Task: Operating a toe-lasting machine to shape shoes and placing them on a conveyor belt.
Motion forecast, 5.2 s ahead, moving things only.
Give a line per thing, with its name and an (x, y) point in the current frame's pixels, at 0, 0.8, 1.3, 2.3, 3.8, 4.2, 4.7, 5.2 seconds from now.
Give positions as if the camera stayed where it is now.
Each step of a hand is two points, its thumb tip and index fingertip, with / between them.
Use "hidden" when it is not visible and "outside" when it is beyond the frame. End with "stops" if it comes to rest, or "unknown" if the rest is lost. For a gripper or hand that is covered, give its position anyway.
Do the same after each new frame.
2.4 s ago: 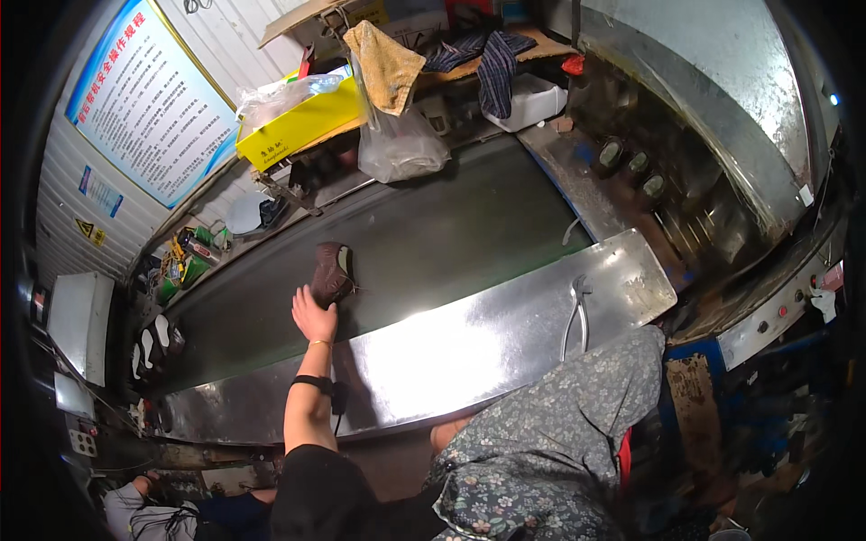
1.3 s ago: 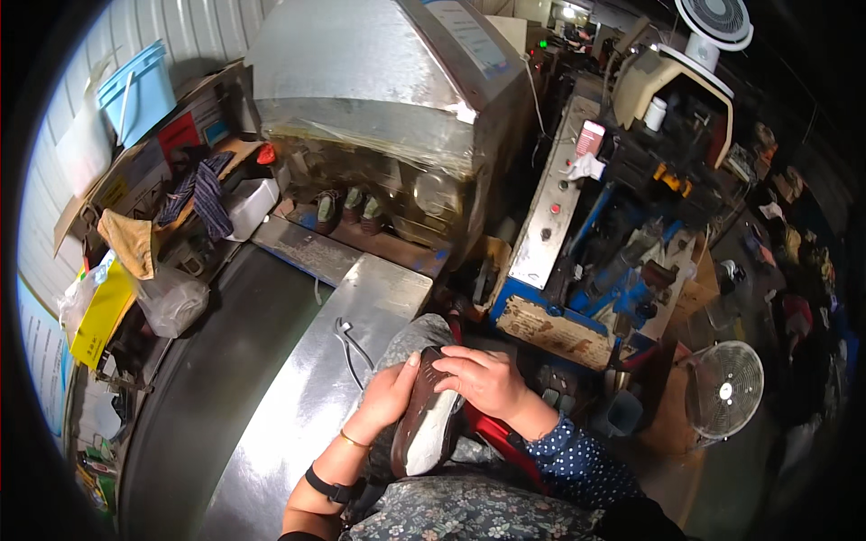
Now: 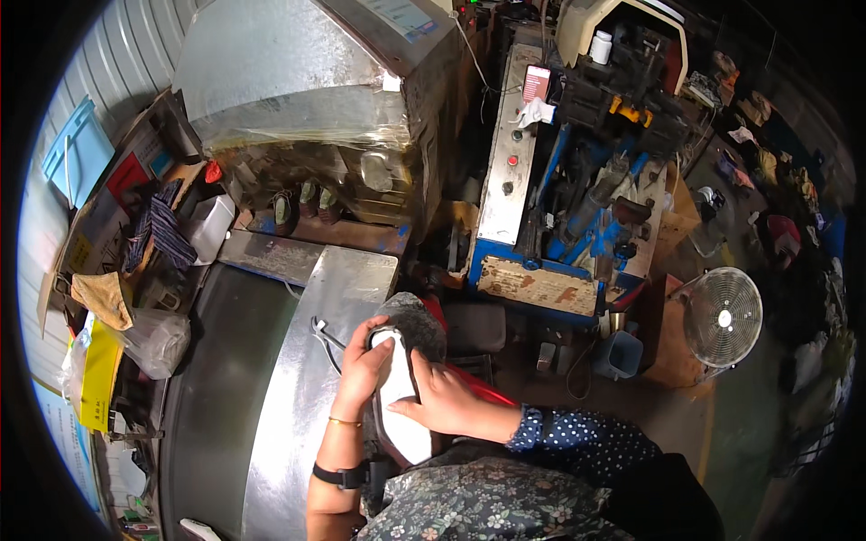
brown shoe with white insole: (401, 399) (412, 406) (420, 409) (383, 411) (412, 404) (412, 402) (407, 418) (370, 422)
left hand: (389, 341)/(387, 320) (386, 357)/(383, 334) (389, 368)/(380, 346) (355, 380)/(346, 392) (378, 344)/(393, 340) (383, 346)/(387, 333) (333, 363)/(367, 350) (313, 395)/(332, 386)
right hand: (397, 394)/(415, 348) (414, 394)/(417, 355) (428, 369)/(416, 371) (383, 407)/(397, 367) (386, 341)/(374, 341) (394, 331)/(377, 332) (379, 365)/(361, 356) (420, 464)/(386, 414)

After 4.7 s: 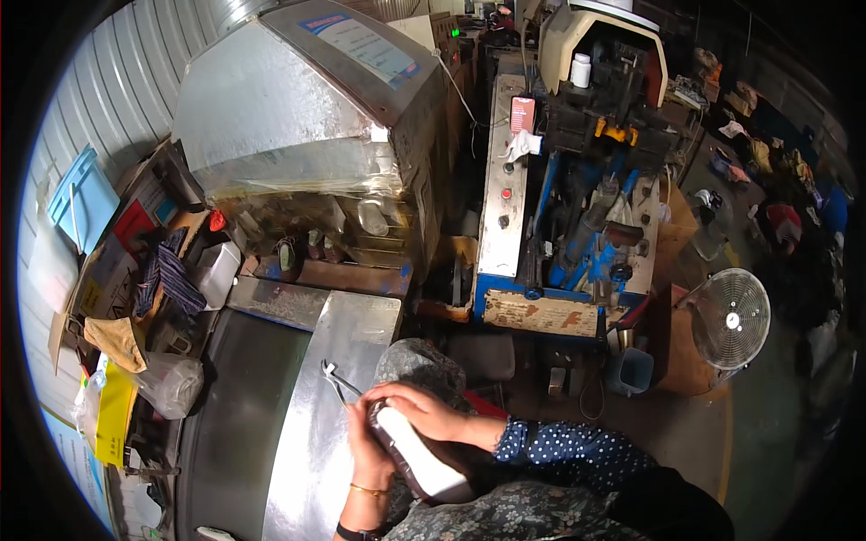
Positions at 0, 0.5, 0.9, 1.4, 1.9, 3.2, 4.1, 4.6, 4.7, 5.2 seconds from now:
brown shoe with white insole: (417, 453) (382, 456) (483, 362) (626, 179) (619, 177) (615, 145) stops
left hand: (343, 405)/(375, 391) (327, 434)/(344, 425) (418, 443)/(417, 433) (442, 453)/(437, 439) (440, 452)/(435, 439) stops
right hand: (387, 405)/(369, 397) (433, 495)/(397, 450) (524, 398)/(515, 355) (624, 203)/(633, 177) (612, 215)/(620, 178) (610, 166)/(618, 138) (610, 163)/(619, 138) (613, 156)/(621, 130) stops

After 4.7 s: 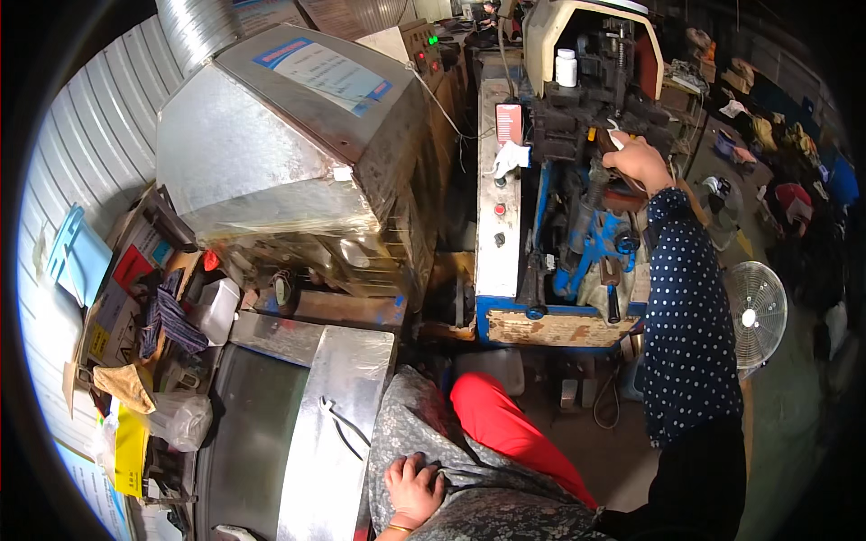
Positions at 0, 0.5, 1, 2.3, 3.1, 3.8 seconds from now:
brown shoe with white insole: (616, 149) (618, 148) (622, 166) (428, 471) (387, 370) (355, 294)
left hand: (442, 479)/(434, 471) (442, 478)/(436, 469) (441, 478)/(435, 469) (413, 466)/(417, 445) (369, 430)/(353, 413) (364, 428)/(350, 413)
right hand: (610, 163)/(618, 131) (611, 162)/(619, 131) (616, 203)/(623, 164) (453, 463)/(439, 446) (389, 366)/(388, 356) (551, 355)/(554, 339)

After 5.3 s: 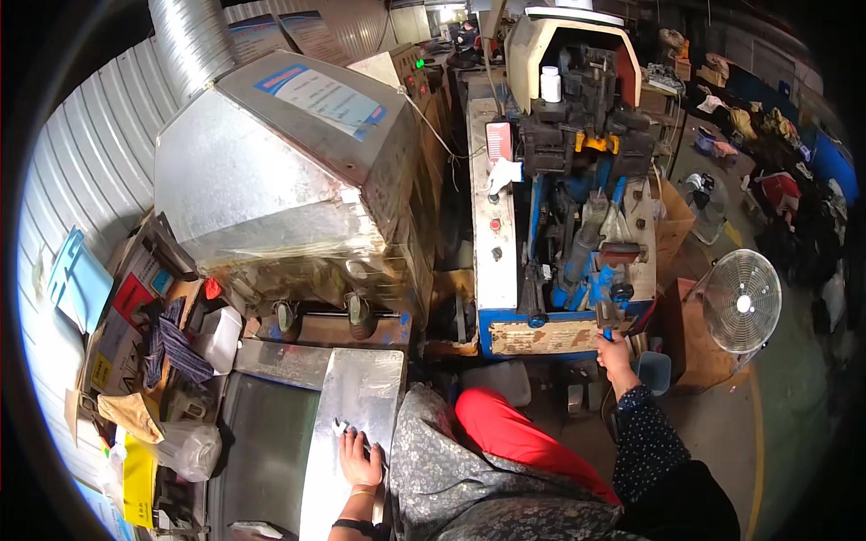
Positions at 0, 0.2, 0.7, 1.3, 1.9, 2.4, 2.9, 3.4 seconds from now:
right hand: (595, 337)/(596, 332) (595, 337)/(596, 332) (595, 336)/(595, 333) (594, 338)/(595, 335) (600, 335)/(600, 335) (589, 335)/(607, 312) (593, 336)/(618, 322) (605, 337)/(616, 324)

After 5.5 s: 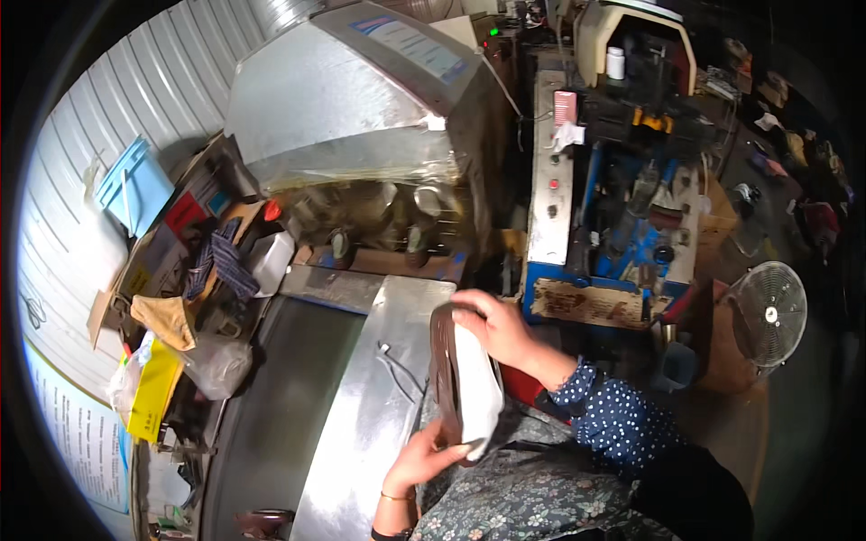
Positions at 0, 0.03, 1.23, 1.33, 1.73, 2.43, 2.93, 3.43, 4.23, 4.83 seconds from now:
brown shoe with white insole: (465, 379) (472, 387) (477, 427) (474, 419) (475, 410) (466, 412) (481, 376) (672, 160) (668, 159) (666, 140)
left hand: (459, 433)/(451, 414) (459, 427)/(457, 423) (449, 388)/(444, 376) (448, 382)/(444, 369) (421, 380)/(435, 365) (431, 410)/(437, 402) (441, 388)/(453, 373) (478, 428)/(481, 420) stops
right hand: (452, 325)/(453, 299) (455, 336)/(456, 314) (470, 399)/(478, 399) (468, 392)/(479, 392) (478, 397)/(474, 384) (466, 405)/(471, 375) (507, 397)/(494, 360) (672, 196)/(682, 162) (650, 196)/(660, 166) (649, 180)/(658, 156)

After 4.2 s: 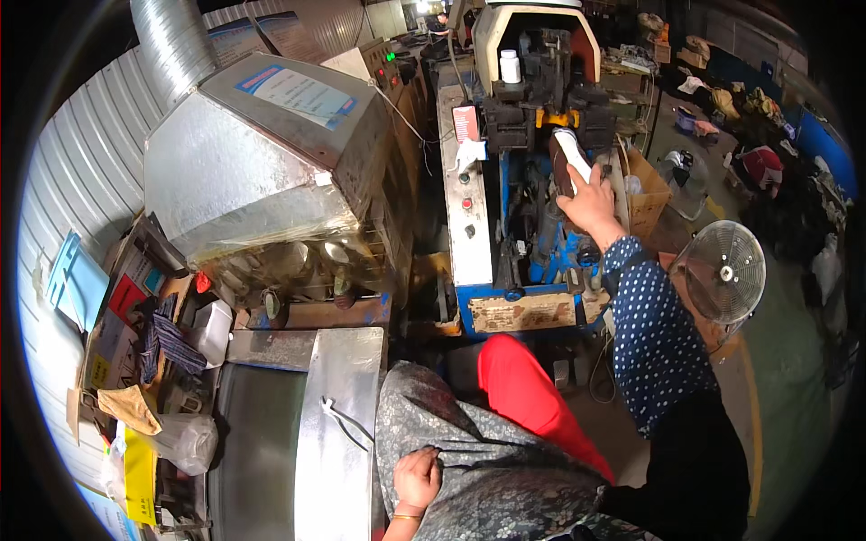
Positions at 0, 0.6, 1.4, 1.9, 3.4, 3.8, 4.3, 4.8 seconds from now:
brown shoe with white insole: (570, 162) (566, 140) (545, 173) stops
brown shoe with white insole: hidden hidden outside (275, 452) (392, 456) (397, 455) (362, 467) (367, 468)
left hand: (436, 462)/(437, 453) (436, 459)/(438, 450) outside (320, 501)/(306, 478) (408, 425)/(394, 408) (404, 420)/(397, 402) (375, 439)/(370, 450) (403, 483)/(390, 471)
right hand: (564, 199)/(571, 164) (561, 182)/(568, 154) (534, 308)/(531, 301) (367, 390)/(358, 367) (430, 424)/(439, 427) (438, 439)/(435, 418) (403, 458)/(413, 428) (409, 456)/(409, 427)

